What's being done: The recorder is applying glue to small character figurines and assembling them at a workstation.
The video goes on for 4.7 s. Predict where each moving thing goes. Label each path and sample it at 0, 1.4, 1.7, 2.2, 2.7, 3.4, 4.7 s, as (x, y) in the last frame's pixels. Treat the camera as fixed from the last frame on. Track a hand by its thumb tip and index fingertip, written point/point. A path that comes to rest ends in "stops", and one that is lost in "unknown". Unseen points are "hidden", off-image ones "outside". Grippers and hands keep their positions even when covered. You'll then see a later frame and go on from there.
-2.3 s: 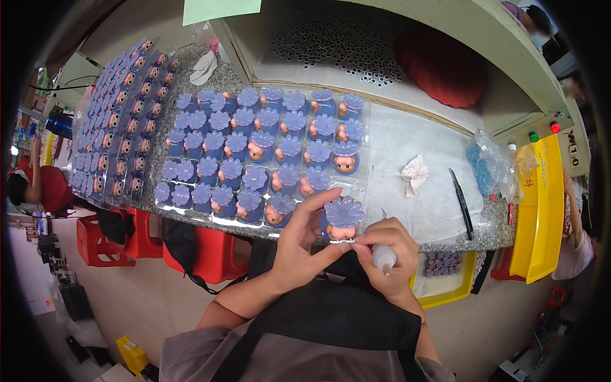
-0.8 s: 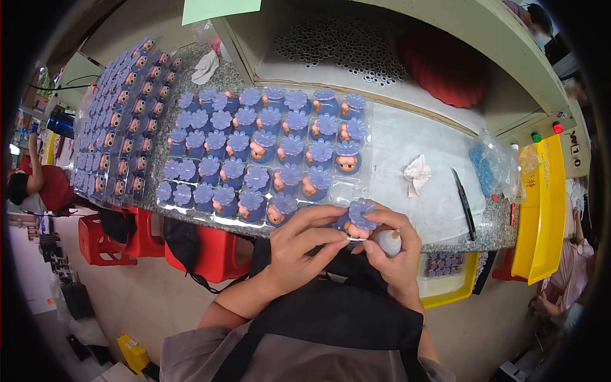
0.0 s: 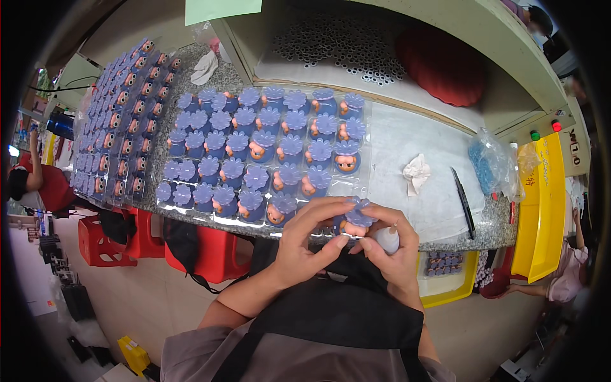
small translucent glue bottle: (387, 240) (386, 237) (394, 231) (432, 227) (428, 225) (450, 244) (416, 284)
purple doll figurine: (355, 219) (355, 219) (349, 208) (352, 188) stops
purple doll figurine: (347, 157) (347, 157) (347, 157) (347, 157) (352, 158) (359, 208) (352, 221)
tiny white toy glasses: (351, 237) (352, 236) (347, 223) hidden hidden hidden hidden
left hand: (343, 239)/(346, 205) (346, 242)/(348, 206) (341, 229)/(336, 191) (345, 199)/(347, 183) (352, 161)/(348, 147) (352, 228)/(348, 172) (357, 256)/(344, 195)
right hand: (361, 240)/(366, 211) (359, 241)/(363, 212) (367, 233)/(379, 193) (408, 223)/(426, 185) (410, 224)/(429, 189) (443, 256)/(456, 233) (387, 307)/(432, 283)

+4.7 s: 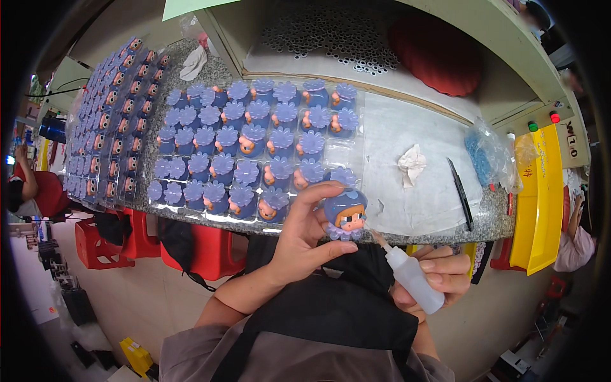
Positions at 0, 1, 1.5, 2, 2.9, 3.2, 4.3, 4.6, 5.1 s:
small translucent glue bottle: (413, 280) (410, 97) (387, 69) (403, 219) (381, 221) (379, 222) (372, 225) (372, 218) (366, 244)
purple doll figurine: (346, 215) (327, 200) (320, 197) (334, 197) (328, 204) (328, 206) (323, 211) (323, 205) (325, 202)
tiny white toy glasses: hidden hidden hidden (362, 220) (340, 223) (339, 224) (332, 231) (333, 222) (339, 220)
left hand: (352, 251)/(336, 188) (333, 235)/(306, 169) (325, 229)/(307, 168) (332, 225)/(326, 175) (325, 235)/(330, 203) (329, 237)/(329, 207) (325, 238)/(326, 210) (325, 231)/(327, 203) (322, 235)/(324, 198)
right hand: (384, 304)/(431, 279) (397, 102)/(402, 89) (380, 75)/(383, 68) (369, 222)/(376, 216) (349, 224)/(356, 218) (348, 225)/(355, 220) (343, 227)/(349, 227) (344, 221)/(352, 218) (330, 231)/(345, 221)

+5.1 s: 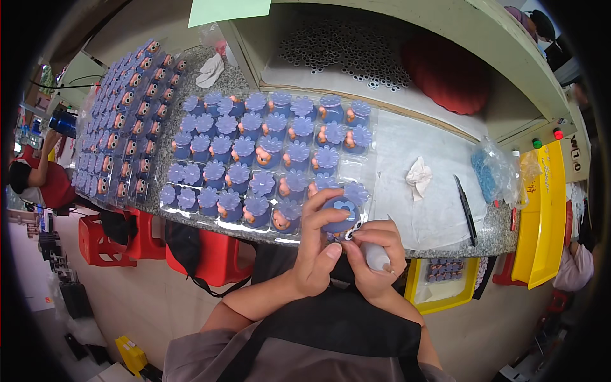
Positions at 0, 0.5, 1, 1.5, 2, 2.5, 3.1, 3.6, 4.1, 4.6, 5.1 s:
small translucent glue bottle: (376, 257) (380, 262) (380, 259) (372, 266) (387, 243) (387, 244) (387, 235) (420, 241) (443, 283) (413, 293) (412, 298)
purple doll figurine: (341, 216) (342, 215) (344, 214) (344, 213) (341, 231) (350, 232) (337, 219) (361, 224) (356, 220) (361, 228) (363, 228)
tiny white toy glasses: (351, 233) (357, 230) (361, 227) (359, 228) (347, 248) (350, 251) (348, 233) (358, 243) (353, 243) (353, 249) (353, 249)
left hand: (335, 247)/(339, 212) (339, 239)/(345, 213) (345, 235)/(350, 211) (346, 236)/(351, 214) (347, 250)/(350, 210) (350, 257)/(363, 227) (341, 241)/(341, 204) (359, 253)/(358, 197) (353, 245)/(345, 202) (356, 246)/(354, 212) (358, 246)/(356, 213)
right hand: (342, 243)/(357, 234) (353, 237)/(365, 234) (357, 233)/(368, 230) (359, 234)/(367, 229) (360, 250)/(367, 216) (358, 250)/(361, 213) (366, 237)/(372, 203) (416, 252)/(426, 217) (442, 305)/(458, 271) (391, 312)/(430, 287) (384, 327)/(427, 298)

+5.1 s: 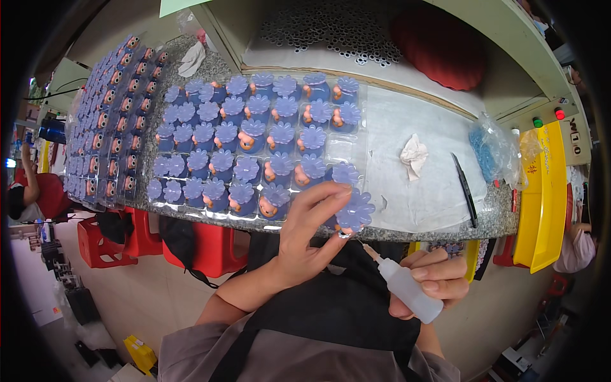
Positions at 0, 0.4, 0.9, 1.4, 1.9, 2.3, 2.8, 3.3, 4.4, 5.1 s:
small translucent glue bottle: (409, 288) (403, 286) (402, 236) (388, 255) (394, 247) (388, 235) (394, 231) (393, 235) (391, 230) (390, 229)
tiny white toy glasses: (344, 235) (344, 235) (347, 231) (347, 233) (347, 233) (352, 236) (359, 227) (358, 236) (355, 227) (351, 218)
left hand: (349, 231)/(344, 195) (344, 229)/(343, 195) (350, 239)/(341, 175) (349, 238)/(341, 179) (347, 239)/(340, 183) (356, 242)/(360, 185) (345, 231)/(341, 219) (348, 234)/(351, 199) (347, 229)/(355, 190) (346, 221)/(340, 180)
right hand: (379, 321)/(426, 289) (373, 317)/(420, 284) (377, 244)/(403, 224) (357, 234)/(368, 231) (356, 240)/(370, 226) (359, 244)/(361, 212) (367, 233)/(374, 204) (365, 241)/(371, 212) (365, 233)/(368, 203) (369, 231)/(382, 192)

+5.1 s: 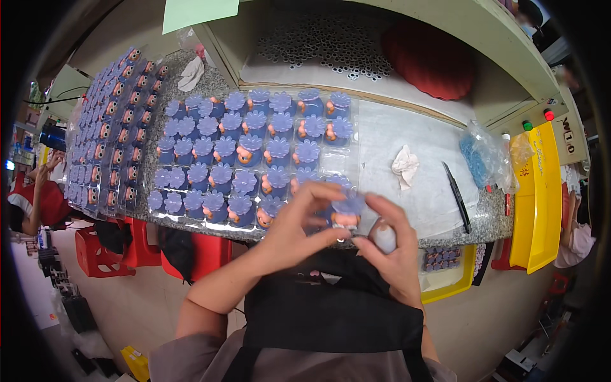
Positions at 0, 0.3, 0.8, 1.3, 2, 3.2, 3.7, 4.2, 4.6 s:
small translucent glue bottle: (383, 237) (430, 232) (426, 230) (429, 221) (432, 231) (409, 287) (413, 288) (399, 287) (429, 264)
purple doll figurine: (346, 211) (339, 155) stops
purple doll figurine: (338, 130) (338, 130) (345, 131) (354, 123) (362, 224) (352, 228) (354, 226) (352, 228) (340, 219)
left hand: (340, 230)/(334, 191) (331, 166)/(334, 143) (343, 164)/(342, 146) (346, 120)/(356, 99) (368, 256)/(362, 195) (360, 262)/(346, 201) (359, 260)/(345, 203) (357, 259)/(346, 203) (352, 250)/(333, 190)
right hand: (362, 239)/(374, 202) (409, 227)/(423, 193) (407, 226)/(424, 192) (429, 230)/(437, 198) (430, 243)/(440, 213) (378, 307)/(427, 289) (381, 308)/(429, 290) (368, 309)/(414, 291) (412, 281)/(446, 260)

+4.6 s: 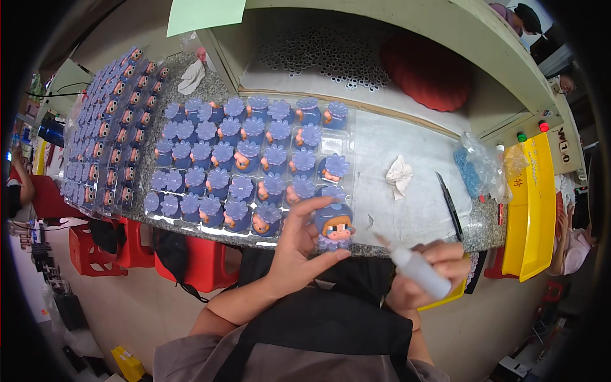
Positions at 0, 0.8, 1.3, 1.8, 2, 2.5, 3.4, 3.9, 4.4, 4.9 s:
small translucent glue bottle: (420, 272) (371, 84) (376, 92) (393, 88) (407, 100) (421, 222) (377, 237) (373, 238) (365, 239) (366, 239)
purple doll figurine: (334, 227) (292, 216) (311, 223) (310, 221) (312, 219) (330, 215) (330, 223) (327, 225) (324, 230) (325, 231)
tiny white toy glasses: hidden hidden hidden hidden hidden (386, 224) (341, 242) (338, 242) (333, 246) (333, 247)
left hand: (345, 258)/(327, 200) (306, 246)/(281, 190) (324, 253)/(301, 194) (324, 254)/(302, 194) (325, 253)/(306, 194) (340, 242)/(327, 186) (326, 252)/(335, 217) (330, 255)/(335, 224) (327, 250)/(330, 231) (330, 249)/(334, 232)
right hand: (403, 288)/(436, 269) (368, 92)/(369, 83) (378, 98)/(376, 85) (391, 94)/(390, 85) (399, 103)/(401, 99) (390, 225)/(398, 219) (348, 244)/(354, 238) (346, 244)/(352, 237) (342, 244)/(345, 243) (344, 243)/(345, 242)

